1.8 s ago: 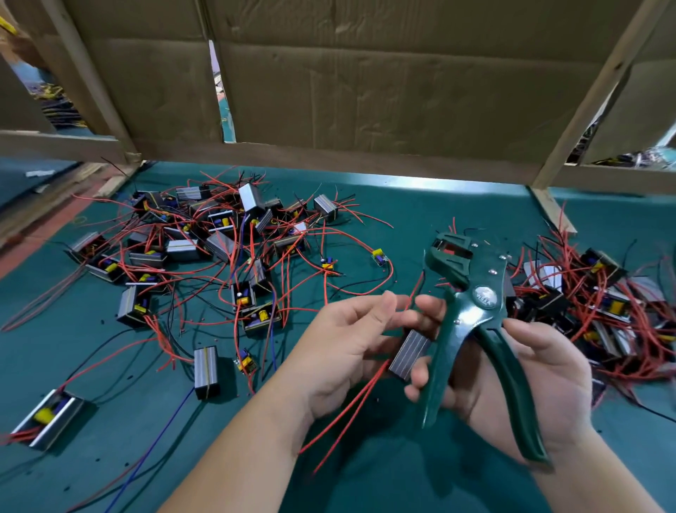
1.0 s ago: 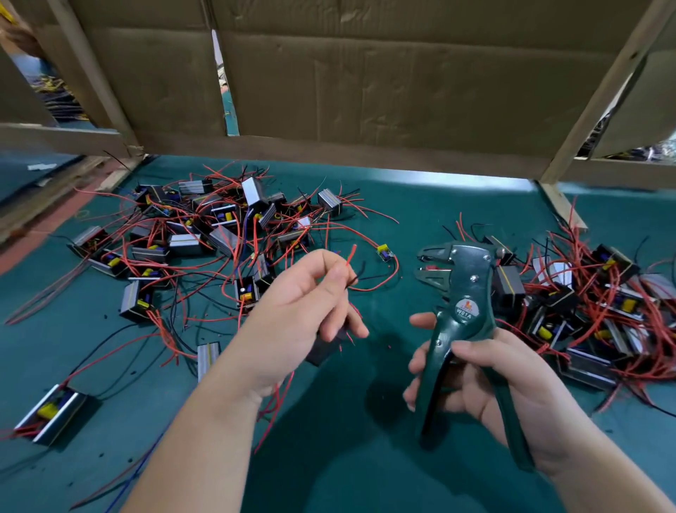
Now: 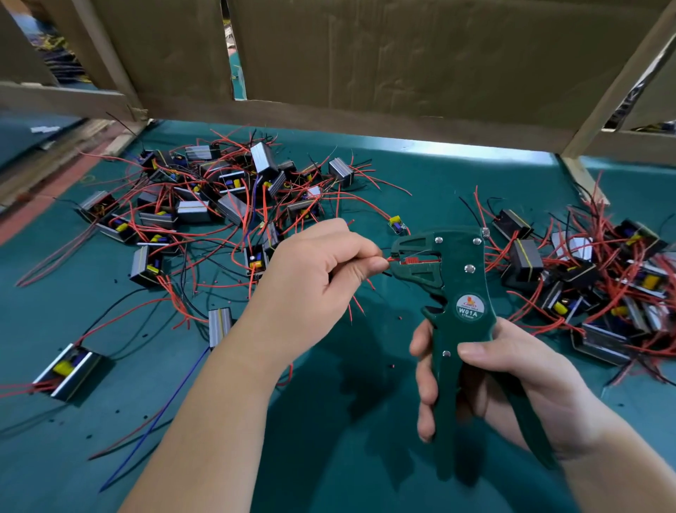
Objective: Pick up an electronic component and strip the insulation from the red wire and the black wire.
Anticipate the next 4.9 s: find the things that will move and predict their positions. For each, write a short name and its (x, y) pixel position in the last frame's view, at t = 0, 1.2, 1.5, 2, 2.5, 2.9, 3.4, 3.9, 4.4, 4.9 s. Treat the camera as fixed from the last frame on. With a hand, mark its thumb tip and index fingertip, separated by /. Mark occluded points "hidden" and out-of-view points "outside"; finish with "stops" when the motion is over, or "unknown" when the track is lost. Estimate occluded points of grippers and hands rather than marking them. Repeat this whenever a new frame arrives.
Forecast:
green wire stripper: (466, 315) (455, 308) (456, 308) (456, 309) (457, 310) (485, 289) (433, 325) (594, 263) (564, 269) (545, 268)
silver-cased component with red and black wires: hidden hidden hidden hidden hidden (361, 302) (378, 319) (527, 252) (472, 281) (479, 276)
silver-cased component with red and black wires: hidden hidden hidden hidden hidden hidden hidden hidden (266, 209) (266, 224)
right hand: (457, 356)/(408, 347) (469, 347)/(399, 339) unknown

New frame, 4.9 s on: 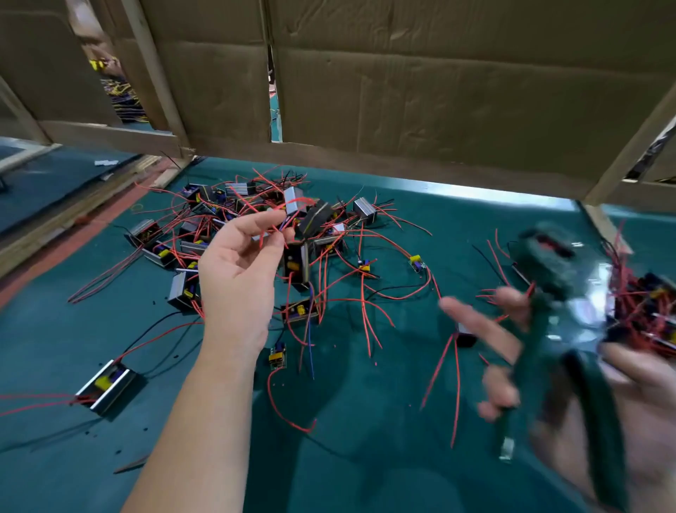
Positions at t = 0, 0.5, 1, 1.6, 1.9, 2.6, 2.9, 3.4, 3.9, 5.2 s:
green wire stripper: (563, 318) (539, 317) (550, 318) (534, 318) (524, 318) (485, 339) (489, 349) (490, 356) (485, 357) (478, 344)
silver-cased component with red and black wires: (499, 323) (509, 320) (521, 317) stops
silver-cased component with red and black wires: (296, 259) (305, 251) (294, 269) (278, 226) (350, 273) (362, 352) (369, 344) hidden hidden (347, 351)
left hand: (280, 237)/(282, 216) (292, 252)/(268, 206) (296, 273)/(277, 280) (292, 222)/(263, 184) (343, 241)/(338, 246) (385, 292)/(412, 281) (404, 287)/(413, 282) (412, 293)/(421, 293) (405, 293)/(416, 296) (386, 285)/(382, 290)

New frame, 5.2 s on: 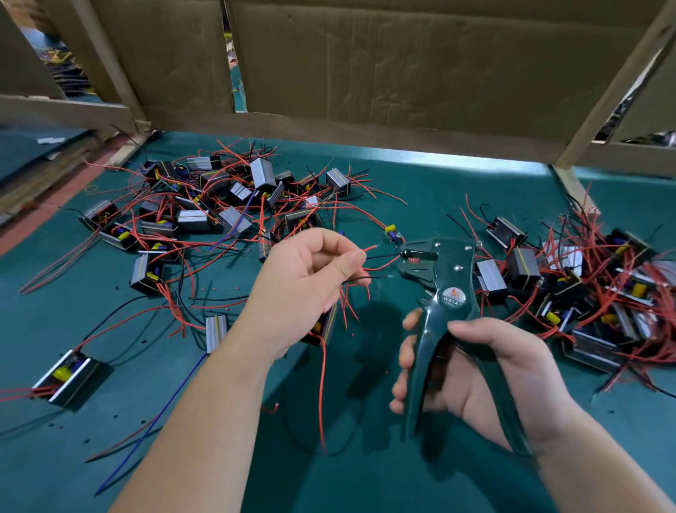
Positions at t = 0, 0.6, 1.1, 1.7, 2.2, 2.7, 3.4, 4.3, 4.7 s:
green wire stripper: (449, 307) (446, 319) (440, 327) (441, 317) (465, 299) (436, 326) (567, 277) (451, 331) (601, 268)
silver-cased component with red and black wires: (321, 324) hidden hidden (306, 336) (346, 334) (372, 327) (484, 267) (393, 330) hidden
left hand: (358, 255)/(354, 259) (376, 262)/(384, 263) (372, 274)/(376, 279) (357, 283)/(358, 293) (350, 252)/(374, 266) (257, 201)/(286, 211) (247, 222)/(259, 206) (212, 191)/(232, 198) (244, 217)/(249, 219)
right hand: (456, 345)/(397, 331) (433, 355)/(395, 344) (418, 371)/(394, 353) (407, 323)/(406, 360) (453, 334)/(389, 309) (409, 386)/(352, 337) (562, 322)/(472, 265) (438, 393)/(381, 339) (542, 289)/(544, 253)

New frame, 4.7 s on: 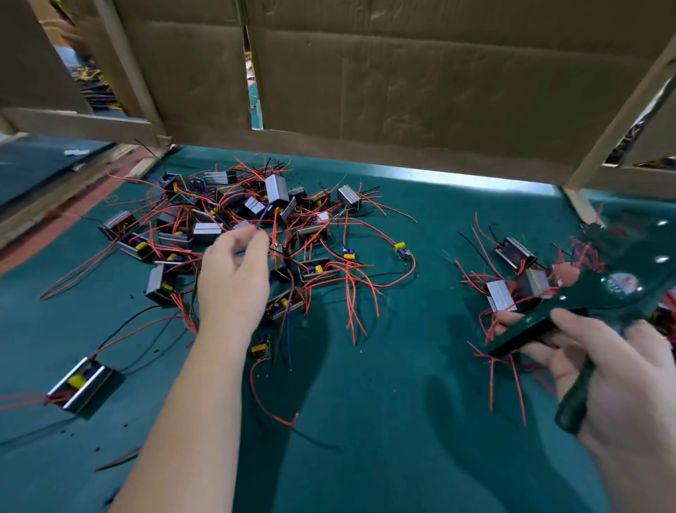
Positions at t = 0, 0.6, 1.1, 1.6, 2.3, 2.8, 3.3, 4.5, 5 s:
green wire stripper: (613, 294) (507, 305) (484, 313) (483, 316) (484, 318) (491, 316) stops
silver-cased component with red and black wires: (218, 178) (218, 178) (218, 178) (218, 178) (225, 184) (212, 123) (247, 182) (328, 206) hidden
left hand: (258, 232)/(262, 233) (258, 253)/(245, 210) (228, 203)/(211, 191) (235, 214)/(205, 205) (232, 180)/(218, 190) (217, 103)/(216, 128) (284, 173)/(267, 195) (308, 160)/(339, 159) (258, 216)/(242, 222)
right hand: (553, 312)/(555, 277) (476, 325)/(462, 310) (461, 346)/(438, 311) (463, 353)/(433, 308) (466, 352)/(433, 308) (475, 347)/(440, 305) (476, 350)/(441, 311) (488, 345)/(439, 297) (487, 346)/(436, 300)

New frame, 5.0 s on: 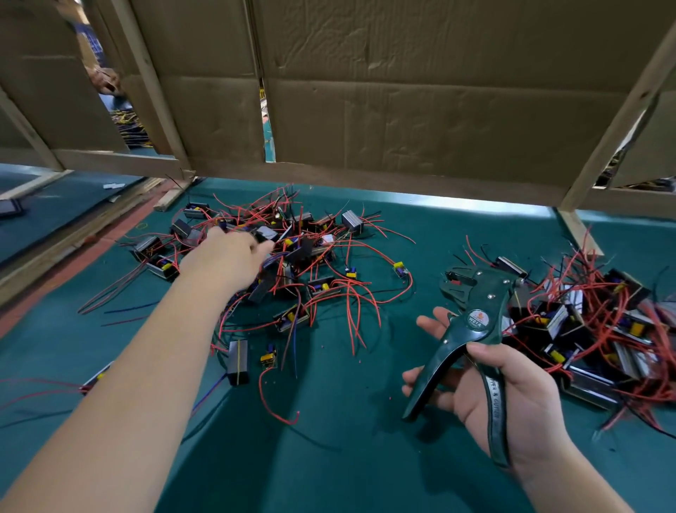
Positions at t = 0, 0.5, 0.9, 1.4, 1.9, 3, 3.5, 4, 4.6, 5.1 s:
green wire stripper: (474, 328) (472, 328) (471, 328) (472, 328) (469, 330) (472, 329) (476, 328) (473, 328) (474, 328) (451, 335)
silver-cased component with red and black wires: hidden (274, 259) (267, 215) (259, 215) (273, 223) (344, 213) (352, 215) (347, 253) (354, 326) (360, 344)
left hand: (269, 239)/(254, 245) (274, 204)/(293, 237) (238, 152)/(277, 200) (213, 152)/(275, 163) (240, 148)/(307, 144) (328, 203)/(354, 192) (335, 205)/(354, 183) (348, 273)/(370, 260) (371, 291)/(373, 278) (369, 289)/(384, 290)
right hand: (468, 353)/(425, 313) (466, 354)/(424, 315) (467, 354)/(421, 316) (469, 353)/(423, 317) (477, 359)/(417, 315) (473, 349)/(422, 314) (475, 348)/(424, 313) (473, 349)/(426, 312) (475, 357)/(420, 314) (454, 365)/(390, 338)

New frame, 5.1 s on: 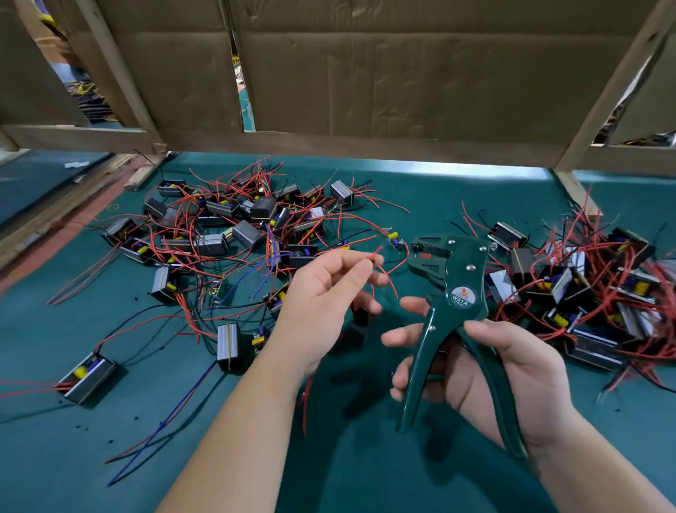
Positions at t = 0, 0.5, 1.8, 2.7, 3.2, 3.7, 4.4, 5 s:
green wire stripper: (457, 306) (454, 309) (451, 327) (442, 319) (442, 323) (443, 323) (450, 317) (434, 321)
silver-cased component with red and black wires: (357, 320) hidden hidden (335, 306) hidden hidden hidden (375, 314)
left hand: (364, 261)/(380, 262) (385, 273)/(396, 269) (376, 279)/(383, 278) (347, 263)/(358, 254) (370, 269)/(377, 268) (373, 268)/(380, 267) (365, 288)/(387, 289) (365, 258)/(388, 251)
right hand: (464, 338)/(390, 313) (444, 346)/(395, 316) (438, 354)/(405, 354) (437, 354)/(392, 342) (434, 355)/(391, 347) (420, 353)/(394, 346) (409, 320)/(416, 351) (428, 365)/(367, 330)

